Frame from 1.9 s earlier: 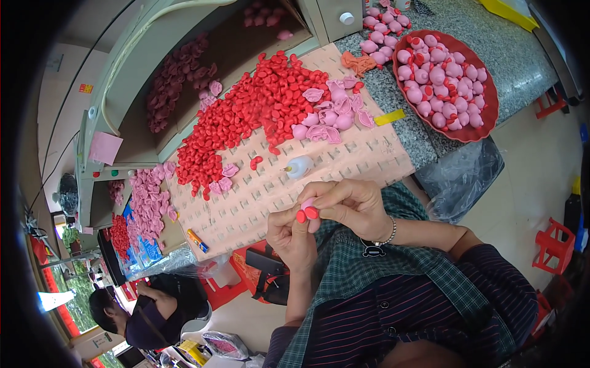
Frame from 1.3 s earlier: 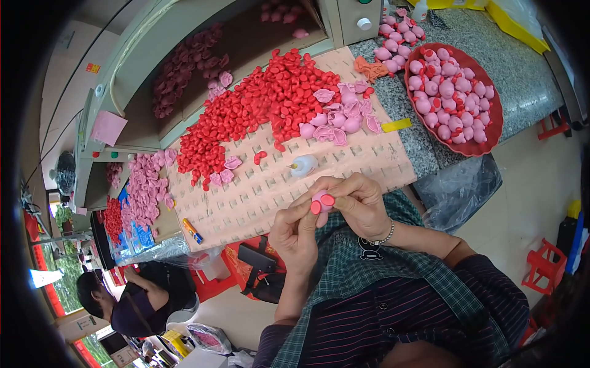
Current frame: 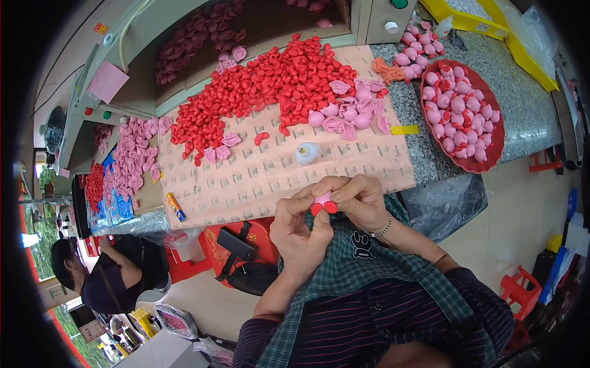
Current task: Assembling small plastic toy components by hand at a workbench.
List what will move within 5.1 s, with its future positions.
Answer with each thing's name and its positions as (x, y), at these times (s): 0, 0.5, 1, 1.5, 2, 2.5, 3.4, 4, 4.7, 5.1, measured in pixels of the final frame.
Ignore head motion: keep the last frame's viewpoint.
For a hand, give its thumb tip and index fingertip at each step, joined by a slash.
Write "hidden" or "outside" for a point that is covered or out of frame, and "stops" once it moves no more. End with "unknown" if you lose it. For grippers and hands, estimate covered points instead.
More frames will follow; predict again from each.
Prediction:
pink toy body with red feet: (324, 203) (326, 197) (336, 189) (334, 190) (323, 183) (325, 190) (328, 194) (330, 202) stops
left hand: (325, 211)/(309, 201) (329, 205)/(316, 197) (336, 203)/(319, 188) (325, 200)/(320, 194) (332, 196)/(315, 171) (321, 200)/(321, 165) (325, 204)/(319, 181) (329, 212)/(321, 195) stops
right hand: (338, 206)/(339, 201) (339, 200)/(340, 196) (338, 197)/(330, 176) (339, 200)/(329, 182) (328, 193)/(327, 172) (331, 202)/(327, 172) (334, 207)/(330, 181) (331, 215)/(331, 193) stops

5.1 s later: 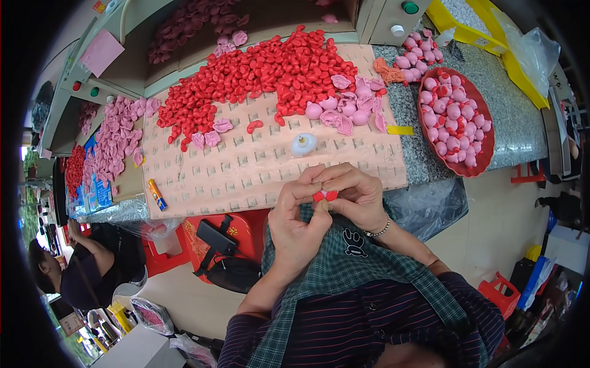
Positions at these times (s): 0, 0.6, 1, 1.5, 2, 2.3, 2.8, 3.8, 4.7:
pink toy body with red feet: (325, 195) (324, 194) (322, 191) (322, 191) (338, 182) (322, 179) (332, 192) (327, 188) (322, 190)
left hand: (324, 204)/(321, 187) (323, 202)/(320, 187) (321, 200)/(320, 186) (321, 200)/(318, 185) (333, 192)/(336, 170) (326, 189)/(316, 167) (323, 202)/(316, 183) (307, 189)/(314, 183) (312, 196)/(307, 179)
right hand: (325, 207)/(329, 189) (324, 205)/(327, 189) (323, 200)/(324, 187) (323, 201)/(325, 185) (350, 174)/(335, 163) (338, 189)/(329, 169) (333, 207)/(332, 181) (326, 201)/(327, 175) (325, 202)/(326, 186)

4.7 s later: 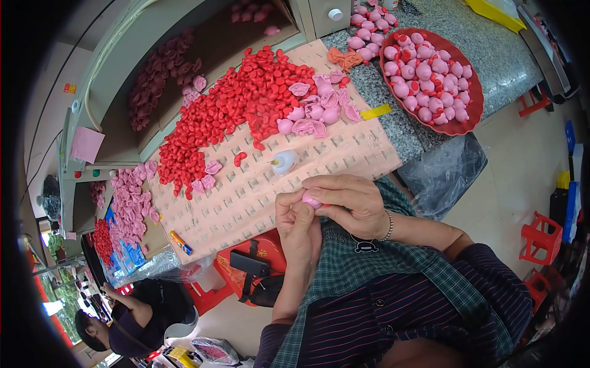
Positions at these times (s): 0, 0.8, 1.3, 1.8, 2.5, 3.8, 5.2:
pink toy body with red feet: (313, 199) (318, 193) (428, 75) hidden hidden hidden hidden
red plastic feet piece: (240, 158) (240, 158) (240, 158) (240, 158) (258, 183) (301, 197) (309, 196)
pink plastic half shell: (319, 130) (319, 130) (319, 130) (315, 125) (324, 182) (312, 200) (314, 186)
left hand: (305, 208)/(298, 193) (303, 197)/(304, 191) (253, 187)/(243, 183) (248, 170)/(238, 162) (262, 188)/(256, 177) (299, 202)/(294, 191) (312, 201)/(304, 188)
right hand: (319, 209)/(312, 195) (323, 204)/(315, 183) (430, 80)/(437, 60) (327, 131)/(316, 119) (330, 181)/(321, 175) (318, 208)/(304, 192) (321, 194)/(306, 178)

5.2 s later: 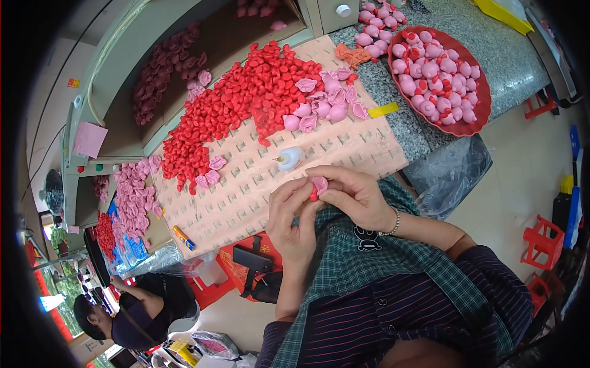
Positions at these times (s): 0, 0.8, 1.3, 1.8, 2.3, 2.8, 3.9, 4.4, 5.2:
red plastic feet piece: (313, 194) (303, 191) (310, 203) (307, 205) (300, 199) (303, 197) (322, 186) (317, 188) (299, 203)
pink plastic half shell: (319, 184) (318, 199) (321, 200) (317, 206) (311, 201) (314, 203) (330, 176) (328, 179) (310, 199)
left hand: (316, 198)/(309, 186) (307, 204)/(300, 194) (315, 208)/(304, 192) (312, 211)/(302, 202) (304, 205)/(300, 198) (302, 206)/(304, 202) (325, 196)/(313, 179) (321, 198)/(310, 183) (307, 202)/(294, 191)
right hand: (326, 192)/(311, 175) (325, 208)/(309, 190) (326, 207)/(320, 192) (324, 209)/(316, 198) (323, 203)/(309, 185) (323, 212)/(311, 193) (336, 185)/(324, 184) (330, 191)/(321, 183) (320, 212)/(306, 191)

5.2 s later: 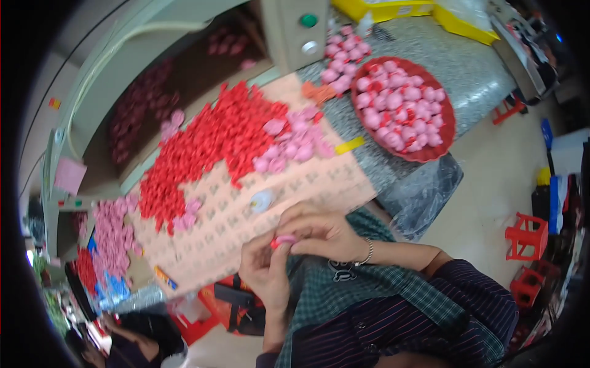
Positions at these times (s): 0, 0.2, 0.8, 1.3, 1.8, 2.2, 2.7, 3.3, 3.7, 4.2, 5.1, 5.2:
red plastic feet piece: (275, 244) (275, 248) (282, 267) (298, 271) (287, 270) (299, 246) (307, 210) (304, 196) (302, 188) (302, 188) hidden hidden
pink plastic half shell: (286, 239) (286, 244) (292, 263) (312, 272) (299, 268) (303, 237) (308, 200) (299, 193) (294, 191) stops
small orange cloth: (318, 92) (318, 92) (318, 92) (318, 92) (318, 92) (318, 92) (318, 92) (318, 92) (307, 92) (293, 121) (249, 200) (246, 175)
left hand: (283, 242)/(270, 232) (282, 246)/(270, 239) (285, 266)/(276, 256) (302, 273)/(287, 258) (289, 274)/(275, 266) (292, 254)/(285, 242) (276, 210)/(247, 200) (275, 208)/(249, 195) (265, 203)/(249, 191) (262, 205)/(254, 190) (264, 202)/(260, 192) (268, 200)/(265, 193)
right hand: (296, 251)/(281, 232) (294, 252)/(283, 239) (305, 275)/(291, 264) (324, 286)/(302, 271) (308, 281)/(287, 261) (309, 240)/(288, 227) (323, 198)/(298, 187) (308, 200)/(299, 182) (320, 108)/(315, 99) (305, 125)/(302, 121) (259, 207)/(255, 201) (256, 192)/(251, 184)

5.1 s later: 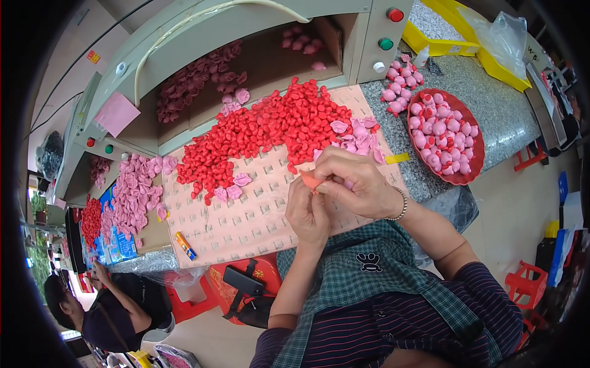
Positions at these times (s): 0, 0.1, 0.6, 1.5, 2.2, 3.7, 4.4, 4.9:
small orange cloth: (312, 180) (320, 156) (320, 184) (324, 180) (320, 179) (328, 170) (331, 164) (361, 77)
left hand: (320, 187)/(316, 178) (323, 186)/(321, 181) (321, 188)/(321, 180) (327, 184)/(329, 178) (324, 183)/(326, 175) (324, 182)/(325, 176) (324, 182)/(325, 177) (316, 186)/(320, 175)
right hand: (323, 187)/(321, 181) (331, 170)/(330, 162) (335, 188)/(327, 181) (338, 186)/(330, 172) (334, 185)/(329, 176) (336, 176)/(333, 168) (334, 168)/(332, 165) (370, 80)/(365, 75)

